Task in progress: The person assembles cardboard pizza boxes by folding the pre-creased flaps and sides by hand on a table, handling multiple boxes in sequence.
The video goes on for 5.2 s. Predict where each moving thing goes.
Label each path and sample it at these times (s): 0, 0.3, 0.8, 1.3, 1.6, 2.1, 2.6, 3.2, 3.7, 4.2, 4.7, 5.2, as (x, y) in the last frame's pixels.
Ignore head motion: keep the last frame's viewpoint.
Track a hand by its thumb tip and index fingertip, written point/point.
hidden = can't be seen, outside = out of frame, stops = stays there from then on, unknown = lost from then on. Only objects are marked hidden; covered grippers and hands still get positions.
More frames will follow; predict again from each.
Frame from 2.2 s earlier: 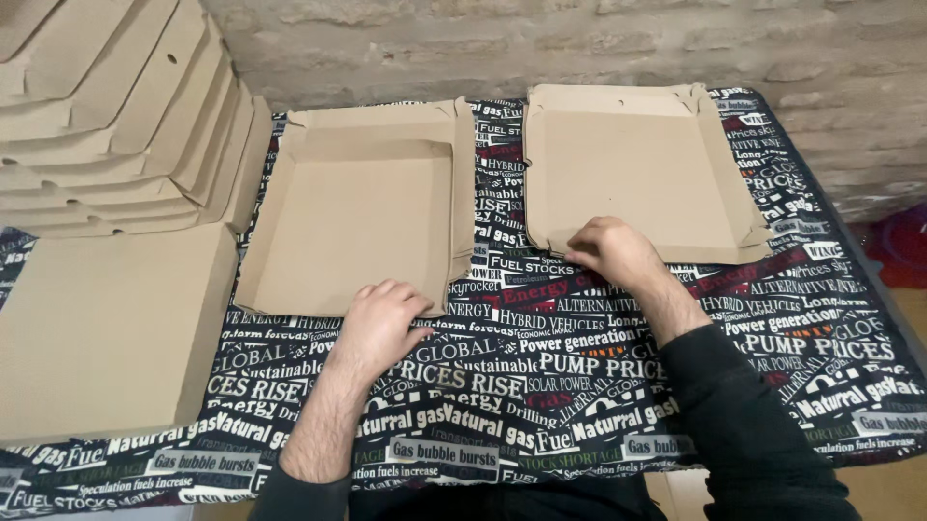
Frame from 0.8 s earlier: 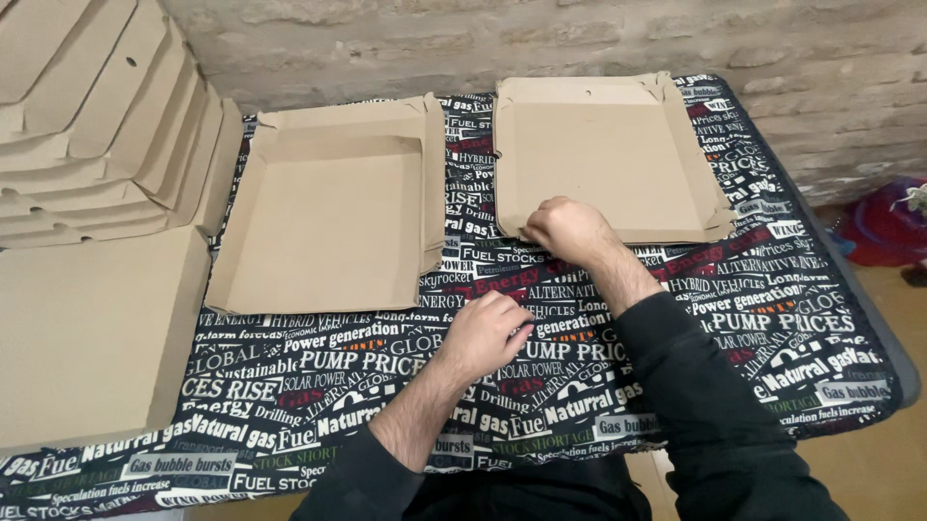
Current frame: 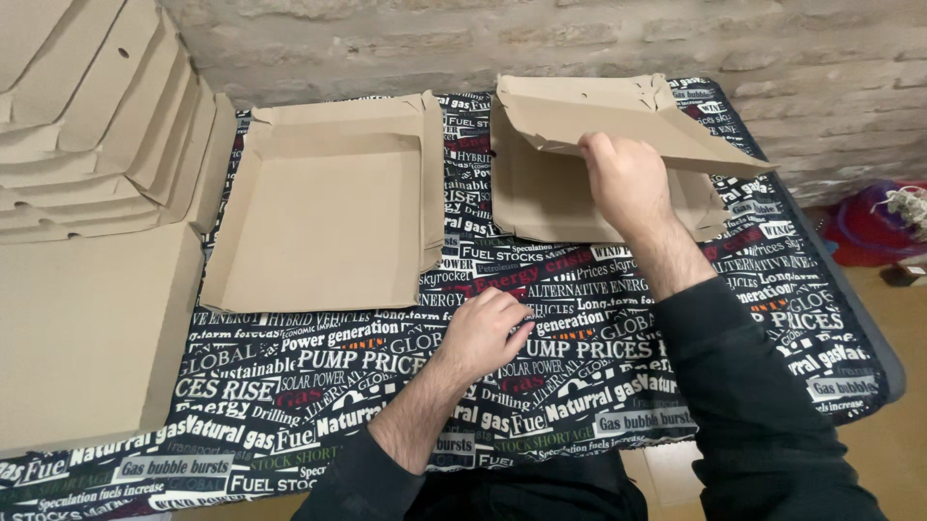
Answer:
cardboard pizza box lid: (616, 127) (622, 157) (622, 221) (613, 232) (602, 232) (604, 273) (610, 201) (609, 218) (611, 215) (607, 210) (602, 244) (598, 203)
left hand: (529, 324)/(529, 313) (533, 308)/(530, 283) (520, 283)/(513, 286) (528, 295)/(522, 284) (529, 301)/(520, 292) (473, 282)/(460, 278) (526, 293)/(520, 246) (538, 304)/(532, 301) (537, 295)/(534, 294) (544, 305)/(541, 286) (460, 275)/(461, 279) (496, 269)/(485, 223)
right hand: (584, 152)/(585, 151) (599, 182)/(601, 179) (577, 273)/(575, 264) (553, 296)/(553, 292) (619, 295)/(627, 289) (755, 269)/(716, 268) (676, 267)/(670, 256) (658, 258)/(661, 254) (649, 261)/(657, 254) (634, 265)/(647, 257) (795, 261)/(710, 221) (683, 250)/(670, 235)

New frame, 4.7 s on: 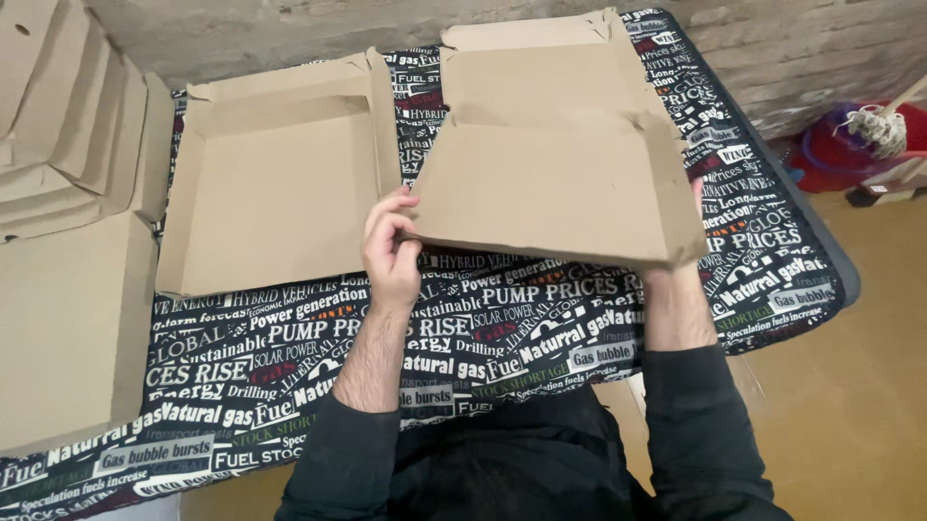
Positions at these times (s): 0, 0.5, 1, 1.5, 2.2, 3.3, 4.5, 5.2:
cardboard pizza box lid: (550, 188) (552, 151) (559, 152) (557, 154) (559, 162) (566, 146) (565, 141) (554, 185)
left hand: (415, 238)/(415, 241) (450, 227)/(432, 181) (500, 256)/(492, 251) (498, 252)/(492, 253) (465, 246)/(468, 240) (508, 259)/(496, 252) (500, 251)/(496, 251) (424, 242)/(429, 237)
right hand: (738, 181)/(659, 153) (638, 188)/(625, 175) (620, 190)/(622, 186) (608, 200)/(614, 194) (692, 193)/(634, 172) (618, 188)/(626, 181) (611, 192)/(618, 180) (715, 180)/(657, 153)

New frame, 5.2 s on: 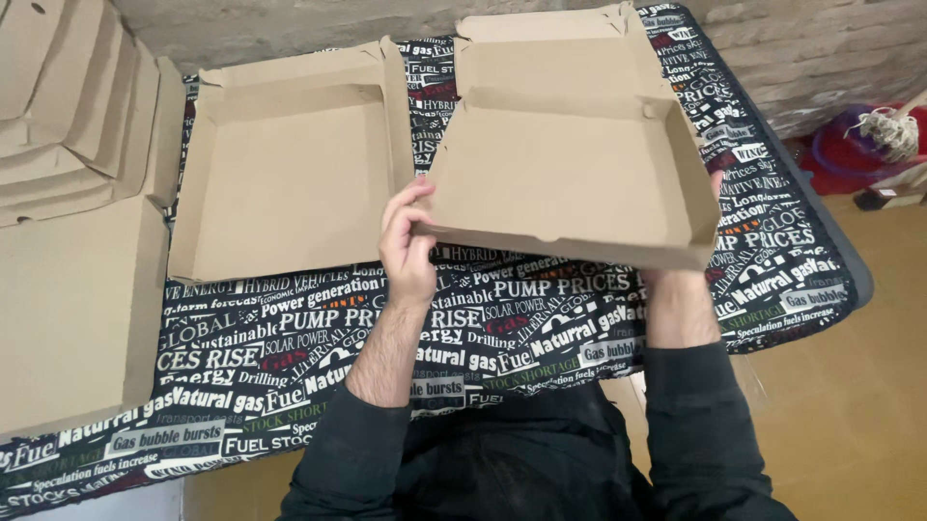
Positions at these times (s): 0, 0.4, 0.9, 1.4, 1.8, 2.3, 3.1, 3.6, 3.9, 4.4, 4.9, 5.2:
cardboard pizza box lid: (565, 179) (586, 131) (578, 132) (580, 130) (589, 137) (576, 177) (600, 123) (548, 49) (455, 40) (319, 36) (211, 100) (227, 130)
left hand: (432, 234)/(437, 229) (456, 221)/(440, 182) (514, 252)/(511, 238) (514, 258)/(512, 253) (504, 252)/(505, 250) (428, 227)/(438, 236) (381, 212)/(362, 187) (264, 275)/(180, 249) (261, 271)/(186, 253) (259, 269)/(197, 249) (253, 272)/(202, 253) (253, 270)/(190, 250)
right hand: (729, 178)/(670, 150) (658, 176)/(650, 163) (605, 209)/(618, 192) (602, 207)/(620, 187) (721, 189)/(654, 145) (719, 173)/(674, 176) (709, 149)/(681, 143) (626, 52)/(632, 25) outside (341, 34)/outside (258, 118)/(252, 90) (266, 168)/(252, 135)

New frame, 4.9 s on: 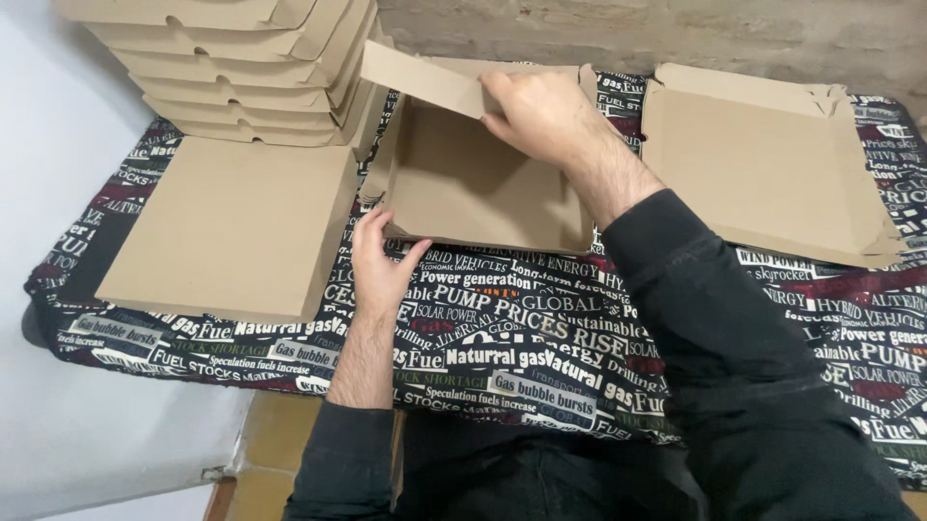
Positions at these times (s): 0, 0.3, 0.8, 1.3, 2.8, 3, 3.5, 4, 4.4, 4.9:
cardboard pizza box lid: (461, 87) (464, 115) (481, 156) (493, 163) (502, 162) stops
left hand: (425, 242)/(391, 213) (426, 240)/(384, 207) (408, 236)/(349, 201) (427, 257)/(395, 200) stops
right hand: (492, 112)/(495, 87) (482, 156)/(481, 125) (478, 232)/(467, 199) (493, 263)/(487, 211) (587, 247)/(589, 221) (588, 249)/(593, 221) (590, 243)/(599, 214) (585, 251)/(601, 218) (593, 242)/(599, 216) (589, 238)/(598, 218)

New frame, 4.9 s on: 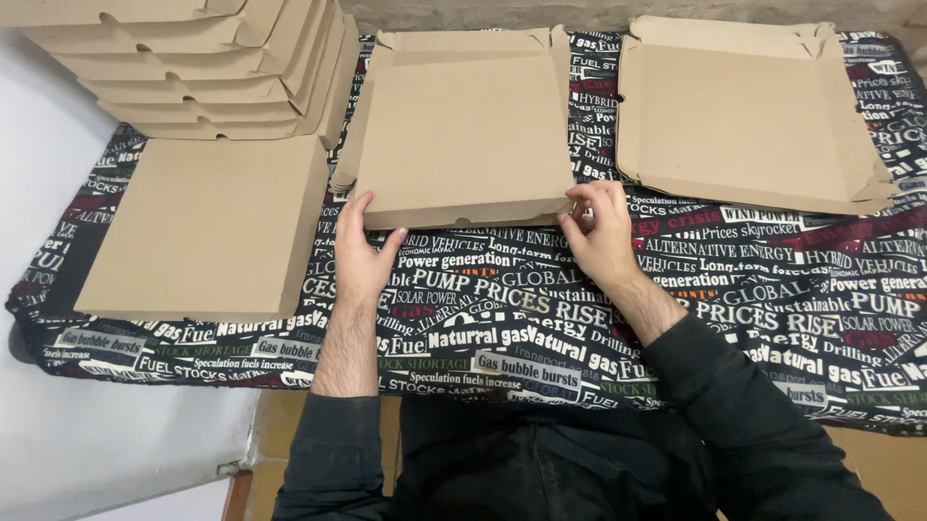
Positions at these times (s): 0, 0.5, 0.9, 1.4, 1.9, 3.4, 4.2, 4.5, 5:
cardboard pizza box lid: (466, 140) (468, 140) (462, 140) (463, 138) (462, 132) (479, 143) (451, 144) (446, 149) (383, 207)
folded cardboard pizza box base: hidden hidden hidden hidden hidden hidden (449, 154) (445, 159) (383, 215)
left hand: (404, 231)/(368, 191) (406, 232)/(368, 189) (418, 235)/(381, 191) (541, 221)/(554, 178) (535, 198)/(549, 178) (407, 208)/(417, 189) (405, 215)/(382, 221) (412, 213)/(381, 215) (306, 280)/(292, 278)
right hand: (565, 213)/(571, 192) (547, 218)/(570, 188) (550, 224)/(561, 186) (553, 221)/(569, 193) (548, 216)/(558, 197) (581, 188)/(592, 196) (549, 213)/(554, 220) (546, 217)/(549, 230) (551, 212)/(548, 230)

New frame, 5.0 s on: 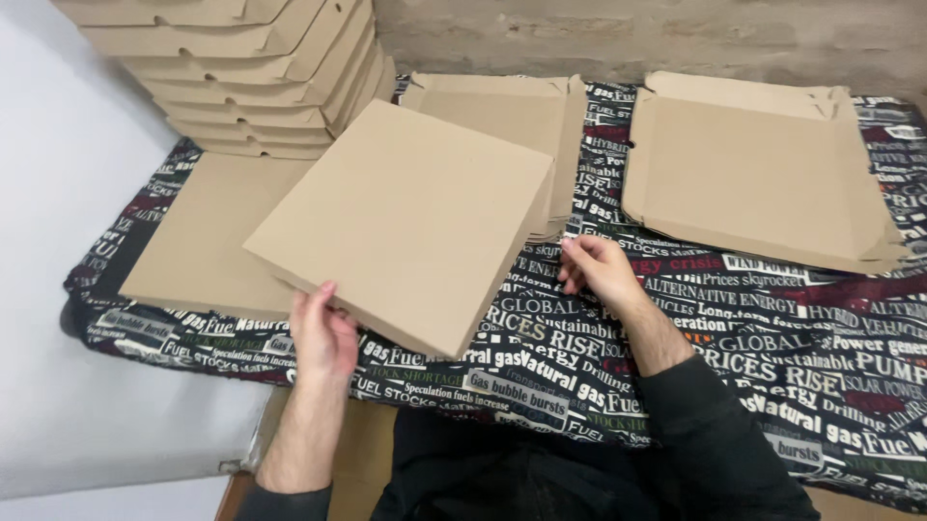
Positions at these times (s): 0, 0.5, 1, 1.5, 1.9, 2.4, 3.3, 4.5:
cardboard pizza box lid: (406, 224) (224, 249) (233, 218) (223, 221) stops
folded cardboard pizza box base: (406, 232) (228, 256) (236, 227) hidden hidden hidden hidden hidden
flat creased cardboard box blank: (490, 142) (490, 142) (490, 142) (490, 142) (477, 149) (485, 141) (581, 176) (572, 177)
left hand: (329, 284)/(316, 282) (153, 309)/(144, 329) (173, 275)/(142, 305) (472, 228)/(461, 201) (512, 239)/(511, 217) (530, 184)/(526, 186) (554, 301)/(535, 240) (511, 266)/(498, 245)
right hand: (563, 241)/(560, 258) (560, 247)/(558, 261) (554, 254)/(554, 266) (555, 262)/(555, 267) (564, 258)/(564, 261) (563, 251)/(561, 250) (640, 210)/(635, 219) (618, 219)/(615, 221)

